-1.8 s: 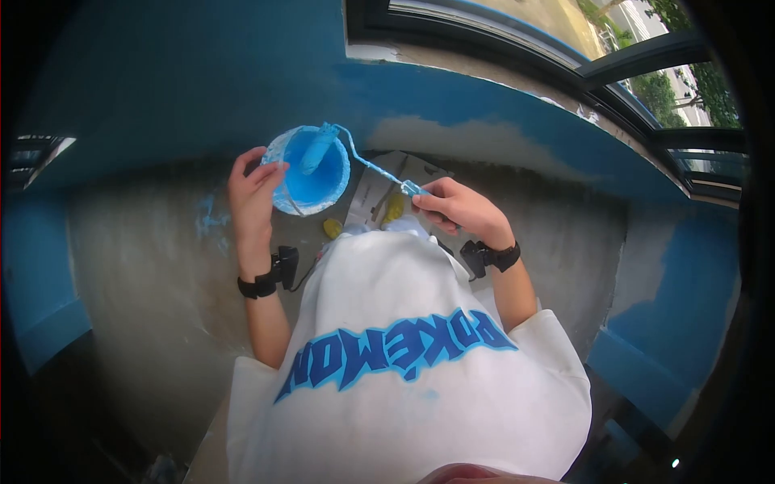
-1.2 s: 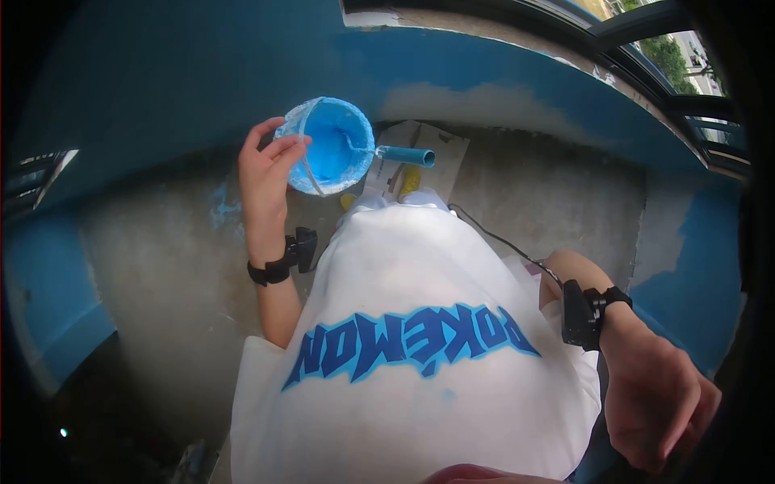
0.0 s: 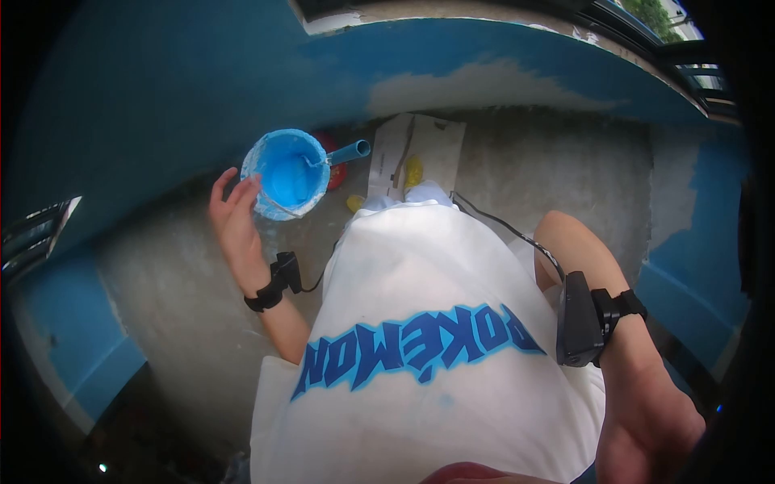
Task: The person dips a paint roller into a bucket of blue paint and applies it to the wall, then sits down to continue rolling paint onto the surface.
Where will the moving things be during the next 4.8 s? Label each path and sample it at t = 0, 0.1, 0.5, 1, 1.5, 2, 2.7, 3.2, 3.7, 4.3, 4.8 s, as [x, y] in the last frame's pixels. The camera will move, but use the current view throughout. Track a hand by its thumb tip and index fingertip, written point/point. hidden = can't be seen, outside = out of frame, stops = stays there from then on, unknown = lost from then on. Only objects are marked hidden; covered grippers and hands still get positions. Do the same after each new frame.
small blue paint bucket: [286, 174] [286, 172] [287, 172] [287, 173] [282, 173] [280, 174] [269, 187] [291, 169] [302, 162] [315, 170] [337, 193]
blue paint roller: [320, 162] [321, 161] [322, 162] [326, 164] [333, 160] [348, 158] [362, 178] [375, 158] [376, 160] [372, 157] [381, 161]
left hand: [258, 183]/[237, 169] [260, 182]/[238, 168] [259, 183]/[237, 167] [262, 176]/[241, 161] [271, 174]/[253, 150] [266, 173]/[251, 146] [267, 181]/[252, 151] [282, 167]/[266, 140] [290, 163]/[276, 137] [304, 178]/[293, 149] [311, 196]/[303, 171]

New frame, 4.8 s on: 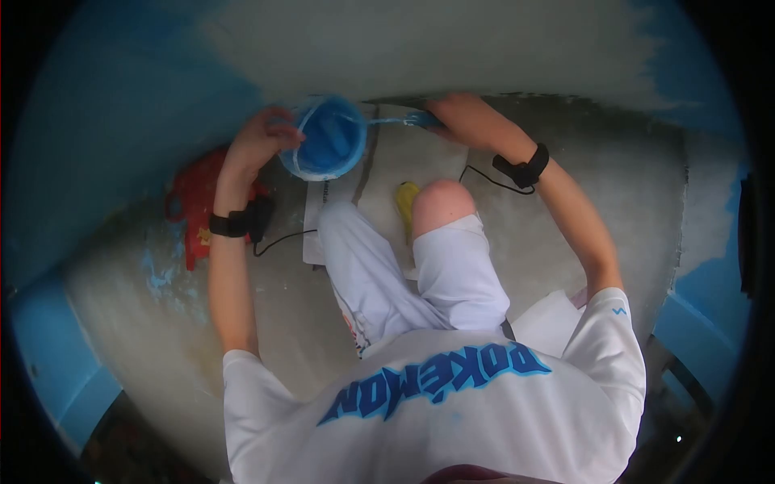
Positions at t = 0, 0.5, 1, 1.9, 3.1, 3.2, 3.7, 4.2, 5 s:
small blue paint bucket: [325, 138] [342, 143] stops
blue paint roller: [371, 122] [388, 126] [389, 130] [386, 132] hidden hidden [395, 133] [396, 137] [386, 143]
left hand: [301, 141]/[298, 121] [336, 139]/[334, 132] [347, 214]/[337, 215] [426, 465]/[418, 446] outside outside outside [325, 363]/[353, 338] [336, 246]/[302, 241]
right hand: [441, 127]/[442, 118] [440, 137]/[443, 127] [439, 141]/[441, 131] [440, 141]/[441, 134] [449, 241]/[449, 238] [416, 251]/[415, 248] [437, 161]/[433, 159] [432, 162]/[426, 152] [444, 190]/[435, 181]

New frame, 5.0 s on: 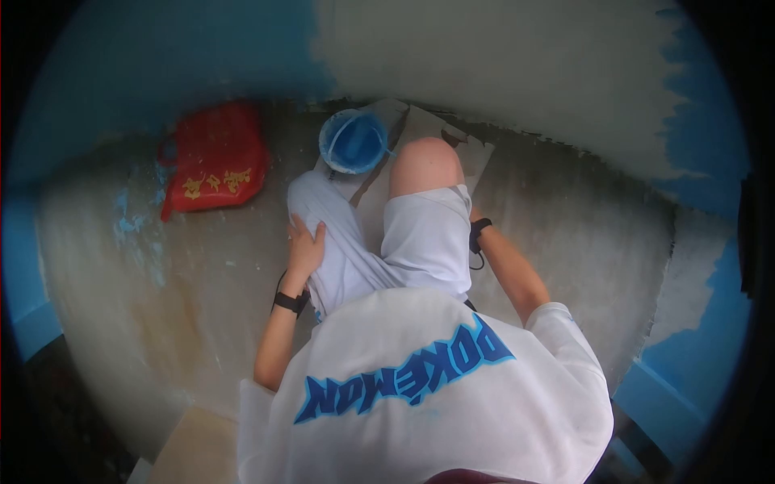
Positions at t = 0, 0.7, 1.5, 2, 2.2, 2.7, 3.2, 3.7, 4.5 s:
blue paint roller: [386, 151] [388, 147] [621, 72] [652, 46] [634, 54] [635, 84] hidden [619, 41] [607, 20]
right hand: [423, 199]/[417, 191] [431, 198]/[427, 187] [603, 147]/[597, 157] [624, 89]/[613, 104] [603, 100]/[592, 116] [611, 136]/[595, 147] [678, 88]/[661, 100] [594, 92]/[583, 111] [573, 71]/[562, 88]

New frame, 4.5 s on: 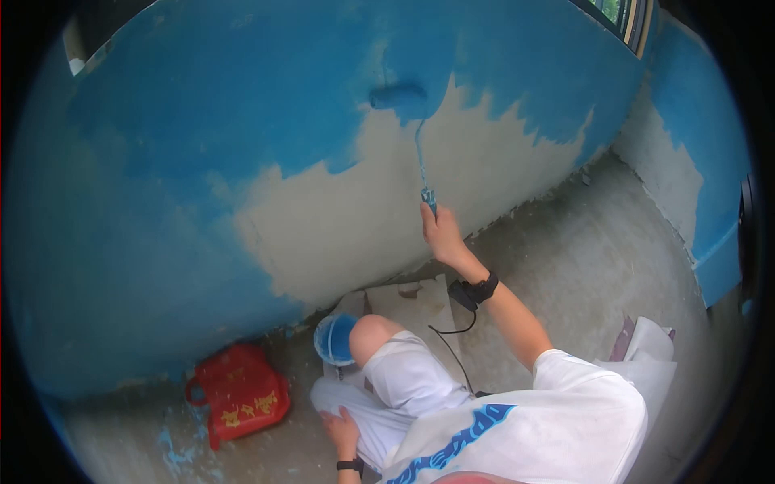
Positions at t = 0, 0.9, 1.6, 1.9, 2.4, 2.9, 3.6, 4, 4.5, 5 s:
blue paint roller: [419, 145] [406, 139] [397, 98] [402, 177] [471, 114] [476, 119] [486, 82] [447, 165] [450, 197] [441, 100]
right hand: [424, 205]/[428, 222] [401, 195]/[414, 214] [401, 161]/[417, 185] [414, 232]/[424, 246] [481, 177]/[498, 193] [474, 174]/[483, 187] [481, 141]/[492, 153] [446, 218]/[452, 233] [457, 250]/[470, 262] [444, 168]/[459, 184]

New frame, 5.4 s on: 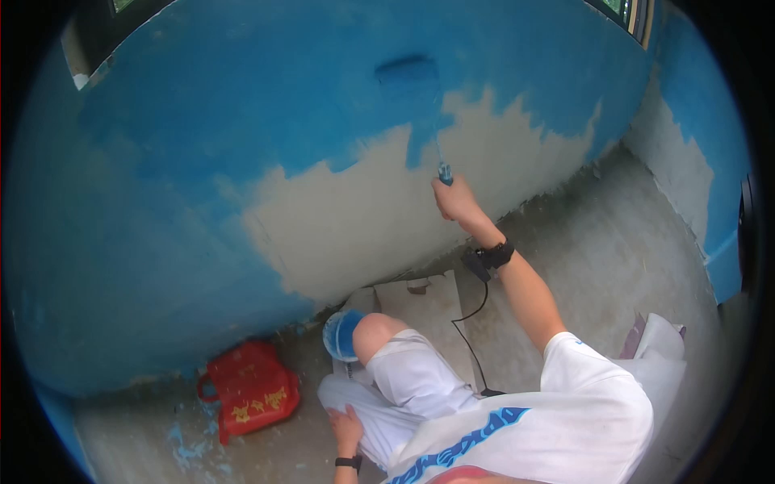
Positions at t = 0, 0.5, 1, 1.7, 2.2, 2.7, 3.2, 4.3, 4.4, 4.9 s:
blue paint roller: [434, 121] [422, 170] [418, 85] [416, 200] [438, 151] [462, 178] [492, 82] [467, 170] [465, 189] [454, 137]
right hand: [436, 180]/[445, 196] [426, 223]/[434, 236] [429, 160]/[446, 177] [415, 258]/[429, 261] [428, 209]/[438, 215] [465, 230]/[480, 243] [497, 131]/[506, 148] [472, 212]/[477, 222] [474, 226]/[479, 235] [458, 184]/[463, 198]

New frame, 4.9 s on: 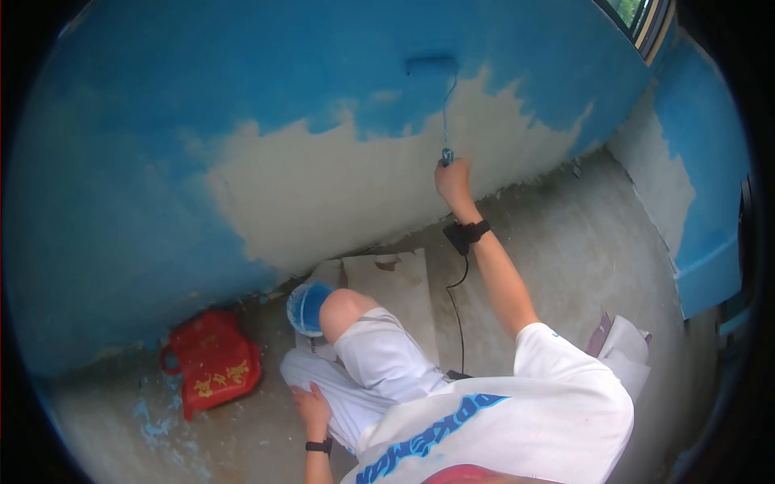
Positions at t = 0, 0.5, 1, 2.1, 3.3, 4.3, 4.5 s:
blue paint roller: [444, 111] [427, 179] [428, 118] [401, 129] [379, 148] [134, 111] [142, 114]
right hand: [443, 160]/[446, 174] [429, 232]/[436, 243] [434, 174]/[450, 189] [420, 184]/[429, 196] [432, 190]/[438, 188] [211, 157]/[235, 165] [198, 155]/[226, 171]

